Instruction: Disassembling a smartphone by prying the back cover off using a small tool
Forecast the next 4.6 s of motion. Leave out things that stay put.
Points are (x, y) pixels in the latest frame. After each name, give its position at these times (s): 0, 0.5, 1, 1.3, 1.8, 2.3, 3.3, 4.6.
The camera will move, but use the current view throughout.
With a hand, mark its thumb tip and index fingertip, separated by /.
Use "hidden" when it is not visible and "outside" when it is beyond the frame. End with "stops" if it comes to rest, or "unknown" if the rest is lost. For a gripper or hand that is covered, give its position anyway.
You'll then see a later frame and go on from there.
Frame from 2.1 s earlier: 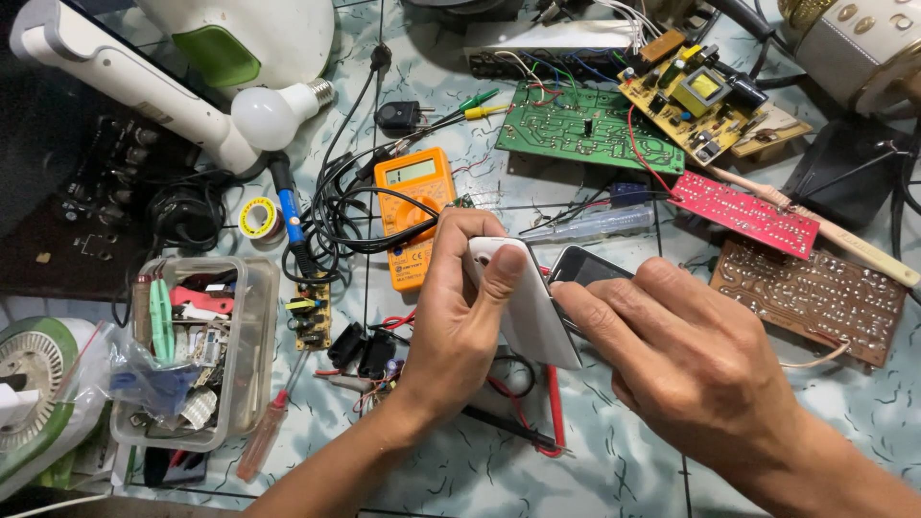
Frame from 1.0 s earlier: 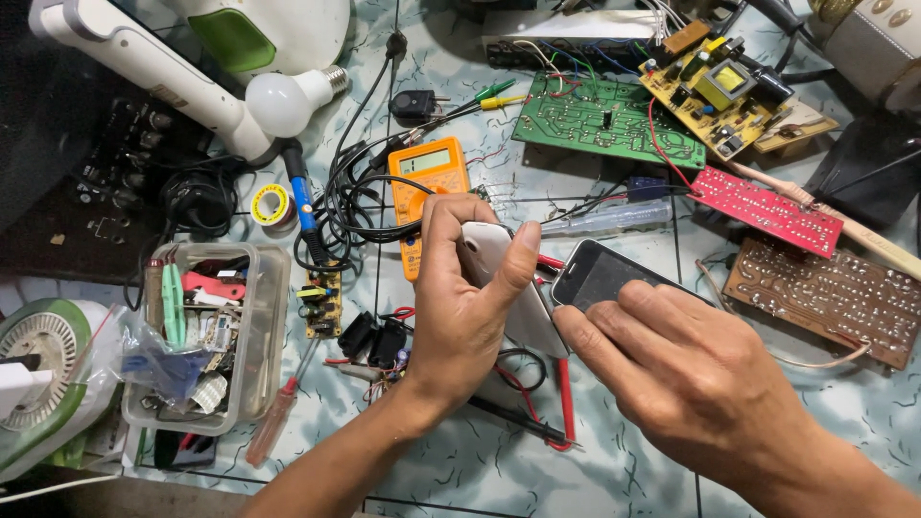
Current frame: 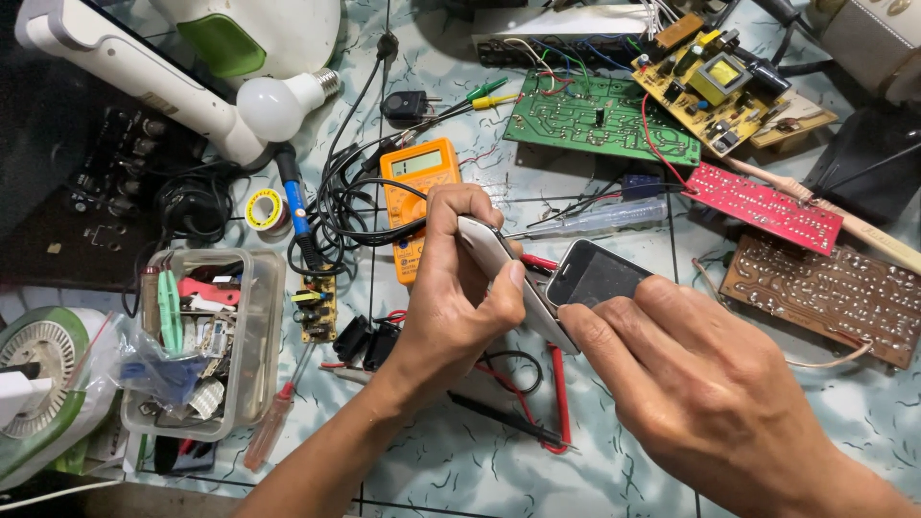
white smartphone: (517, 285) (521, 285) (513, 286) (515, 285) (514, 279) (508, 281) (496, 275) (494, 278)
small thin metal pry tool: (566, 315) (570, 320) (569, 320) (569, 320) (568, 321) (562, 324) (556, 322) (557, 352)
left hand: (518, 268)/(492, 225) (531, 276)/(501, 236) (515, 250)/(490, 221) (517, 250)/(489, 225) (525, 255)/(491, 221) (527, 265)/(490, 225) (496, 242)/(460, 216) (479, 196)/(528, 219)
right hand: (591, 327)/(575, 306) (641, 364)/(587, 330) (592, 307)/(574, 303) (591, 311)/(572, 303) (642, 357)/(614, 353) (640, 369)/(588, 342) (651, 369)/(573, 327) (568, 367)/(572, 405)

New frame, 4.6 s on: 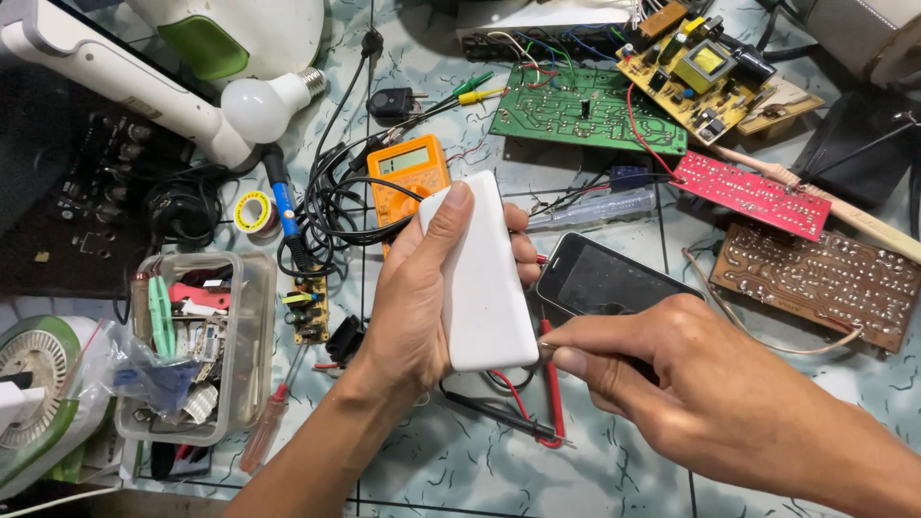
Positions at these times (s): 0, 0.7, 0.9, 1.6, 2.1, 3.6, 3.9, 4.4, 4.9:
white smartphone: (479, 273) (486, 284) (480, 280) (471, 280) (482, 297) (474, 304) (457, 280) (462, 276) (471, 279)
small thin metal pry tool: (544, 345) (540, 365) (533, 356) (528, 359) (534, 378) (518, 394) (515, 370) (504, 375) (513, 362)
left hand: (460, 191)/(512, 213) (487, 203)/(503, 211) (478, 199)/(495, 210) (463, 194)/(484, 207) (493, 210)/(527, 241) (495, 247)/(491, 233) (461, 198)/(472, 199) (451, 192)/(467, 197) (458, 195)/(487, 208)
right hand: (555, 360)/(561, 398) (559, 374)/(559, 418) (591, 377)/(548, 377) (578, 378)/(529, 370) (587, 385)/(553, 399) (523, 395)/(536, 448) (587, 385)/(520, 372) (514, 383)/(549, 370) (508, 379)/(567, 373)

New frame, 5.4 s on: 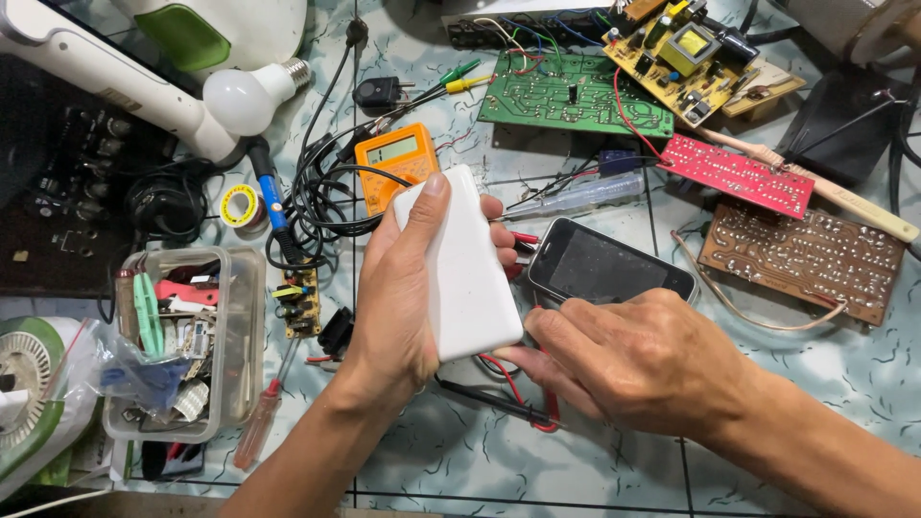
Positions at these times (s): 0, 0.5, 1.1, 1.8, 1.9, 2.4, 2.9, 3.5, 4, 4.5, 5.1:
white smartphone: (460, 265) (459, 258) (451, 257) (435, 245) (435, 245) (438, 243) (447, 258) (455, 257) (453, 259) (453, 258) (462, 258)
small thin metal pry tool: (516, 334) (525, 321) hidden hidden hidden hidden hidden (529, 281) (514, 316) (517, 321) (522, 305)
left hand: (436, 182)/(472, 192) (433, 175)/(466, 184) (426, 174)/(457, 182) (397, 165)/(422, 170) (393, 165)/(412, 171) (387, 170)/(413, 174) (391, 181)/(419, 182) (408, 171)/(469, 192) (413, 172)/(460, 188) (411, 171)/(463, 189) (412, 175)/(486, 210)
right hand: (504, 359)/(566, 350) (543, 333)/(537, 381) (578, 336)/(530, 320) (597, 331)/(530, 308) (599, 331)/(530, 304) (508, 318)/(537, 286) (514, 317)/(552, 317) (566, 289)/(551, 270) (568, 315)/(539, 301) (598, 323)/(542, 310) (601, 317)/(548, 297)

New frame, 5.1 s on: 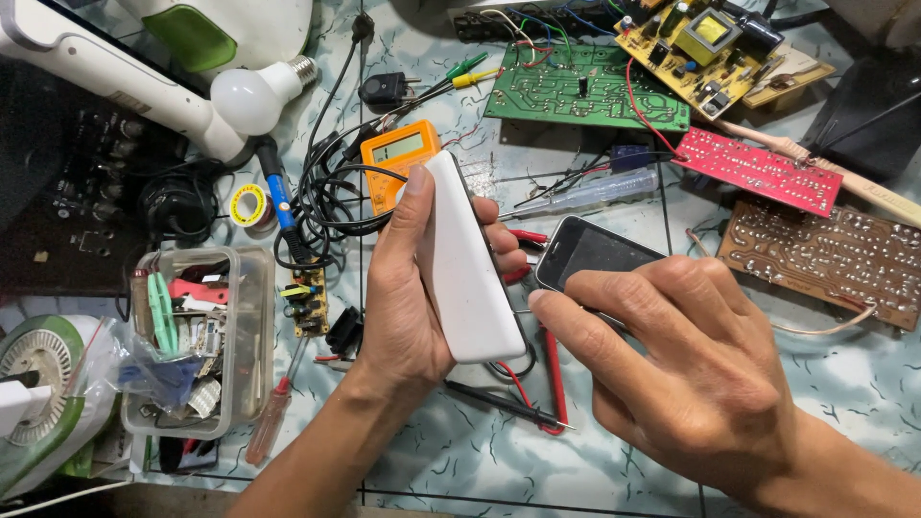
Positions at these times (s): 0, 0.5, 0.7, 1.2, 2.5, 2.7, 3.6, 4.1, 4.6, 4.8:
small thin metal pry tool: (524, 311) (526, 301) (526, 309) (525, 318) (533, 324) (536, 320) (508, 331) (504, 334) (512, 329) (522, 327)
left hand: (413, 176)/(490, 210) (424, 179)/(470, 199) (423, 178)/(470, 199) (427, 177)/(467, 196) (452, 183)/(480, 196) (450, 180)/(477, 196) (425, 161)/(491, 200) (425, 163)/(478, 181) (412, 170)/(461, 190) (408, 171)/(458, 189)
right hand: (606, 323)/(551, 303) (610, 310)/(549, 295) (608, 316)/(547, 299) (604, 319)/(546, 304) (619, 324)/(531, 325) (620, 322)/(534, 322) (612, 312)/(533, 311) (581, 355)/(531, 310) (590, 339)/(533, 313) (621, 339)/(535, 319)

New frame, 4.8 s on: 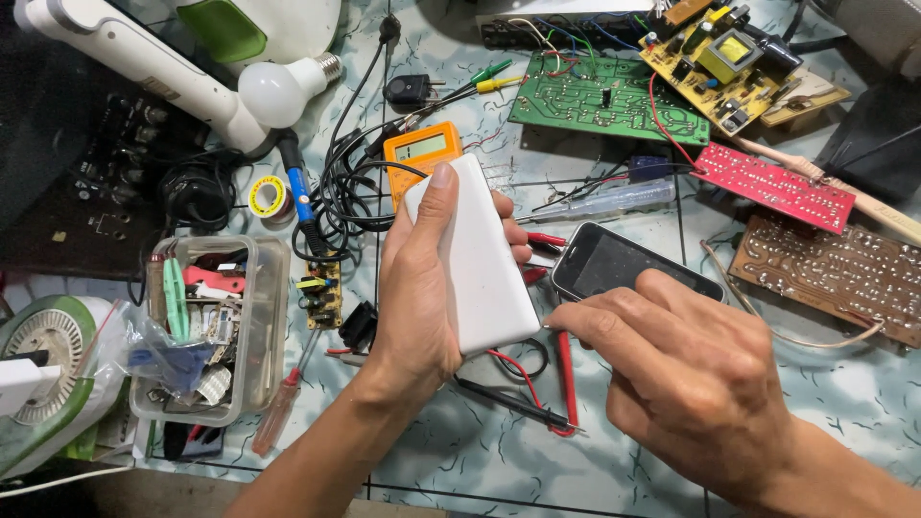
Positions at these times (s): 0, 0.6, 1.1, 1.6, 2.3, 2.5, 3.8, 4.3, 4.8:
white smartphone: (476, 256) (473, 252) (461, 250) (460, 267) (468, 275) (469, 276) (457, 273) (490, 280) (466, 256)
small thin metal pry tool: (545, 327) (546, 305) (546, 287) (546, 299) (549, 312) (545, 316) hidden hidden (558, 286)
left hand: (441, 169)/(485, 190) (434, 168)/(492, 185) (394, 171)/(456, 176) (386, 183)/(453, 197) (399, 188)/(463, 189) (406, 191)/(466, 192) (391, 219)/(424, 188) (435, 215)/(464, 185) (409, 189)/(460, 164)
right hand: (642, 342)/(559, 319) (617, 311)/(553, 305) (580, 293)/(553, 281) (597, 312)/(555, 297) (625, 313)/(559, 309) (649, 325)/(558, 309) (508, 344)/(562, 288) (524, 363)/(589, 279) (599, 297)/(585, 279)

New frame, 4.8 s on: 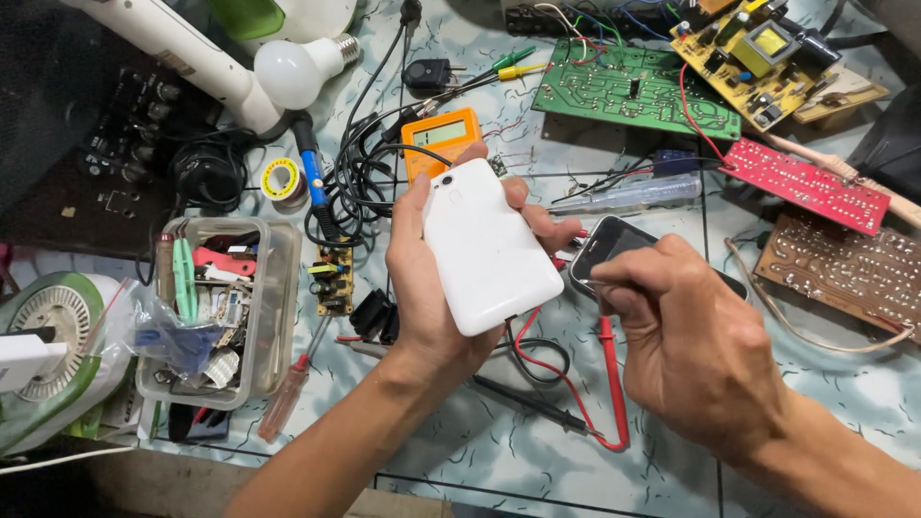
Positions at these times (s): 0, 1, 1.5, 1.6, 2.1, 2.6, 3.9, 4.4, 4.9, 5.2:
white smartphone: (486, 248) (470, 244) (469, 243) (469, 243) (462, 243) (468, 242) (447, 228) (475, 242) stops
small thin metal pry tool: (583, 281) (553, 294) (551, 290) (552, 290) (551, 294) (555, 297) stops
left hand: (432, 176)/(485, 152) (379, 179)/(441, 170) (372, 180)/(436, 167) (375, 181)/(436, 166) (370, 188)/(431, 164) (380, 182)/(438, 161) (361, 167)/(422, 159) (389, 170)/(449, 159) stops
right hand: (626, 293)/(612, 275) (622, 332)/(578, 284) (620, 328)/(577, 283) (622, 327)/(575, 284) (593, 323)/(570, 293) (583, 317)/(563, 315) (592, 319)/(576, 306) (597, 306)/(571, 316) (595, 310)/(566, 320) (593, 310)/(566, 323)

